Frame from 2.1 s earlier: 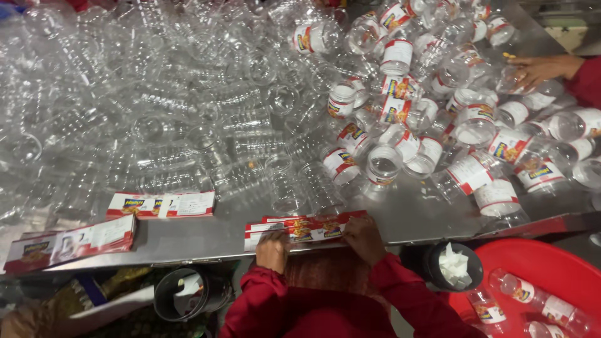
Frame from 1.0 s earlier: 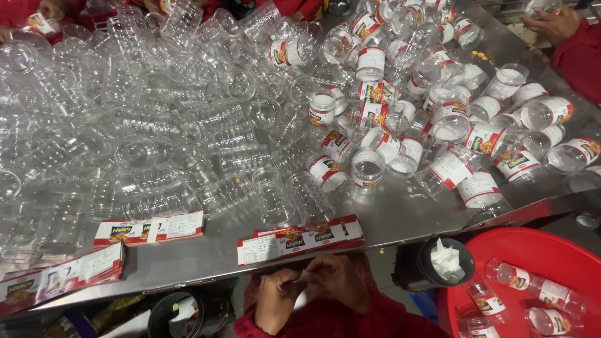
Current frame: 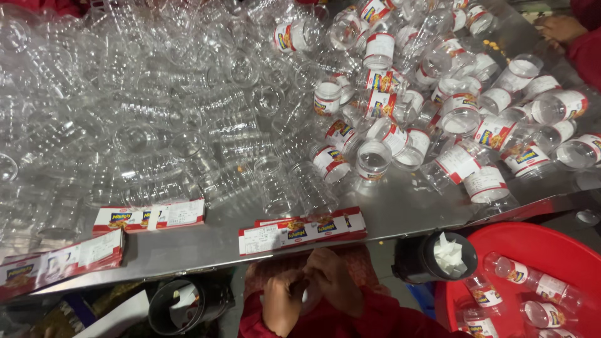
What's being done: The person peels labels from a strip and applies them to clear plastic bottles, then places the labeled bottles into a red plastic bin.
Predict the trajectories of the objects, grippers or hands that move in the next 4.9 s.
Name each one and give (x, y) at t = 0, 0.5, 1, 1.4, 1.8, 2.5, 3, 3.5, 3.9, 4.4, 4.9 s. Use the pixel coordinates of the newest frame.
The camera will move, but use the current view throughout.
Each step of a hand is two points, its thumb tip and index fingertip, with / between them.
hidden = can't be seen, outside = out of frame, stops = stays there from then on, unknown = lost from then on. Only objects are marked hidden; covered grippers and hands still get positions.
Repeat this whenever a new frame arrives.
red and white product label: (306, 293) (296, 269) (276, 277) (296, 263) (292, 258) (304, 262) (310, 251) (303, 253) (280, 247) (290, 257) (303, 268)
white backing paper scrap: hidden hidden hidden hidden hidden (320, 263) (337, 260) (335, 257) (436, 241) hidden hidden
left hand: (305, 281)/(306, 276) (283, 270)/(282, 263) (260, 276)/(249, 248) (298, 288)/(286, 248) (300, 285)/(282, 250) (308, 291)/(294, 256) (331, 290)/(302, 242) (317, 285)/(292, 245) (289, 276)/(264, 238) (264, 274)/(269, 236) (271, 279)/(285, 260)
right hand: (311, 274)/(313, 271) (336, 256)/(326, 240) (307, 283)/(308, 265) (301, 289)/(308, 283) (308, 278)/(305, 273) (324, 270)/(328, 275) (340, 258)/(341, 267) (343, 257)/(341, 267) (428, 227)/(426, 228) (428, 249)/(424, 240) (427, 231)/(424, 226)

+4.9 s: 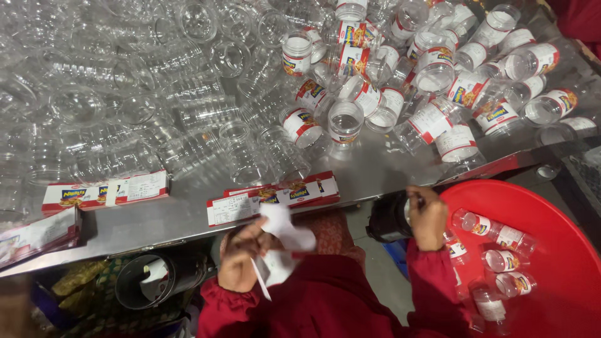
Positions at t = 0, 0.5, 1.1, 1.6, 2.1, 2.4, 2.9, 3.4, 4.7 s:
clear plastic bottle: (242, 155) (242, 155) (234, 146) (274, 279) (285, 290) (293, 295) (292, 297) (308, 289) (231, 188)
red and white product label: (284, 242) (308, 265) (336, 243) (309, 218) (324, 289) (305, 292) (301, 286) (322, 283) (330, 248)
left hand: (251, 255)/(265, 235) (266, 234)/(272, 223) (254, 158)/(208, 143) (279, 283)/(248, 240) (265, 276)/(268, 244) (283, 292)/(275, 253) (285, 289)/(275, 255) (296, 281)/(289, 252) (264, 216)/(238, 193)
right hand: (407, 197)/(404, 193) (318, 250)/(315, 251) (328, 219)/(327, 228) (312, 198)/(306, 197) (321, 266)/(325, 263) (304, 269)/(312, 266) (303, 269)/(311, 262) (339, 217)/(330, 208) (335, 229)/(328, 230)

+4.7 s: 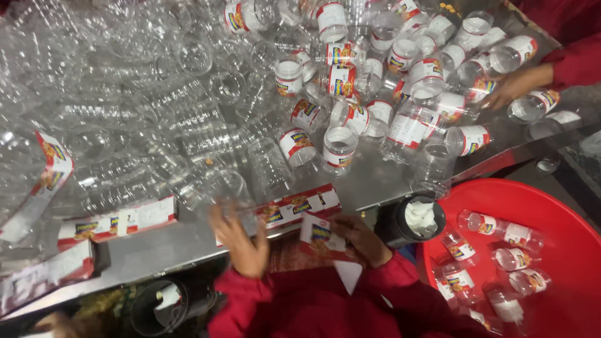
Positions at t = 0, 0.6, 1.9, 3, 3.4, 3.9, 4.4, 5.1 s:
clear plastic bottle: (226, 192) (229, 190) (229, 190) (300, 284) (299, 286) (300, 285) (299, 282) (257, 224)
red and white product label: (329, 246) (295, 255) (259, 261) (312, 283) (297, 279) (295, 280) (288, 279) (253, 249)
left hand: (262, 219)/(234, 198) (292, 247)/(290, 249) (243, 239)/(248, 227) (281, 276)/(285, 243) (295, 286)/(289, 249) (296, 286)/(289, 251) (292, 279)/(283, 247) (237, 246)/(246, 248)
right hand: (333, 227)/(326, 229) (320, 227)/(312, 210) (304, 253)/(297, 251) (328, 270)/(330, 267) (318, 267)/(322, 264) (319, 265)/(324, 263) (315, 259)/(314, 245) (305, 280)/(300, 255)

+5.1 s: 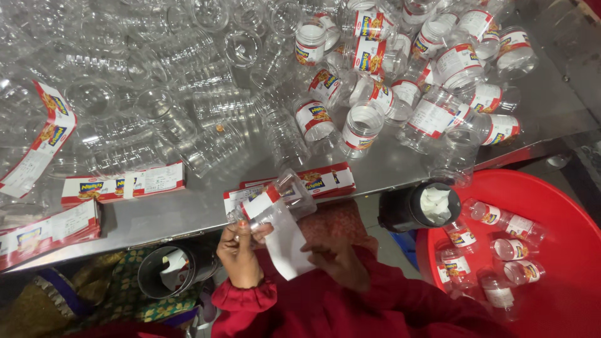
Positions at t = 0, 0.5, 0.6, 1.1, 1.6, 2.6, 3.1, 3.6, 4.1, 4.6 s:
clear plastic bottle: (270, 202) (297, 221) (297, 221) (293, 226) (346, 215) (531, 231) (486, 215) stops
red and white product label: (280, 230) (298, 223) (296, 223) (295, 229) (330, 219) (524, 234) (477, 216) stops
red and white product label: hidden hidden hidden hidden hidden (280, 203) (282, 203) (286, 191) (325, 130) (292, 214)
left hand: (244, 222)/(252, 225) (276, 240)/(279, 249) (275, 242)/(279, 250) (286, 247)/(279, 258) (258, 230)/(241, 216) (275, 212)/(280, 198) (277, 210)/(279, 203) (281, 220)/(286, 200) (287, 210)/(278, 189) (295, 247)/(301, 227)
right hand: (310, 261)/(305, 236) (311, 242)/(311, 228) (310, 241)/(311, 227) (317, 229)/(327, 206) (346, 232)/(347, 191) (552, 242)/(534, 229) (324, 213)/(325, 195) (319, 192)/(314, 188) (368, 160)/(364, 161) (311, 248)/(305, 244)

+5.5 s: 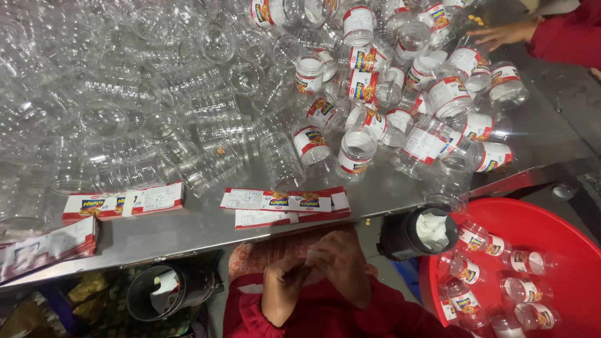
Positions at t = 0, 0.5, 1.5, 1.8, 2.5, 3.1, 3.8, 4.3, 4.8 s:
red and white product label: (302, 265) (305, 278) (292, 258) (284, 247) (291, 255) (295, 250) (290, 251) (288, 251) (294, 252)
white backing paper scrap: hidden hidden (305, 264) (307, 259) (325, 254) (312, 265) (384, 235) hidden hidden
left hand: (308, 270)/(308, 263) (308, 278)/(307, 271) (298, 279)/(289, 246) (299, 278)/(281, 240) (299, 280)/(284, 243) (306, 287)/(294, 246) (293, 279)/(279, 241) (283, 278)/(274, 241) (287, 278)/(280, 241)
right hand: (309, 258)/(312, 253) (334, 250)/(333, 253) (301, 284)/(304, 277) (305, 277)/(300, 265) (330, 260)/(327, 263) (313, 280)/(313, 277) (389, 223)/(384, 223) (418, 224)/(418, 224) (414, 224)/(414, 223)

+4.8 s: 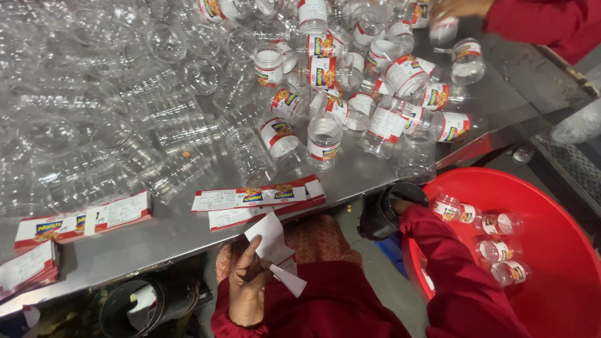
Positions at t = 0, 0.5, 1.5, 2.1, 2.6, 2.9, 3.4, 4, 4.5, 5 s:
clear plastic bottle: (250, 157) (250, 157) (243, 153) (253, 204) (291, 285) (294, 288) (294, 291) (294, 292) (261, 237) (274, 256)
red and white product label: (273, 250) (268, 258) (334, 262) (345, 241) (322, 286) (310, 287) (307, 286) (296, 288) (273, 261) (277, 260)
left hand: (269, 277)/(259, 241) (239, 269)/(233, 236) (243, 166)/(217, 163) (262, 215)/(219, 184) (278, 280)/(273, 246) (289, 288)/(275, 251) (287, 286)/(275, 251) (281, 287)/(272, 264) (235, 260)/(241, 265) (252, 267)/(256, 272)
right hand: (392, 205)/(392, 204) (401, 198)/(399, 195) (335, 239)/(330, 241) (353, 223)/(348, 227) (328, 264)/(328, 264) (316, 266)/(317, 265) (311, 266)/(312, 264) (311, 266)/(308, 261) (296, 278)/(296, 251) (311, 280)/(295, 269)

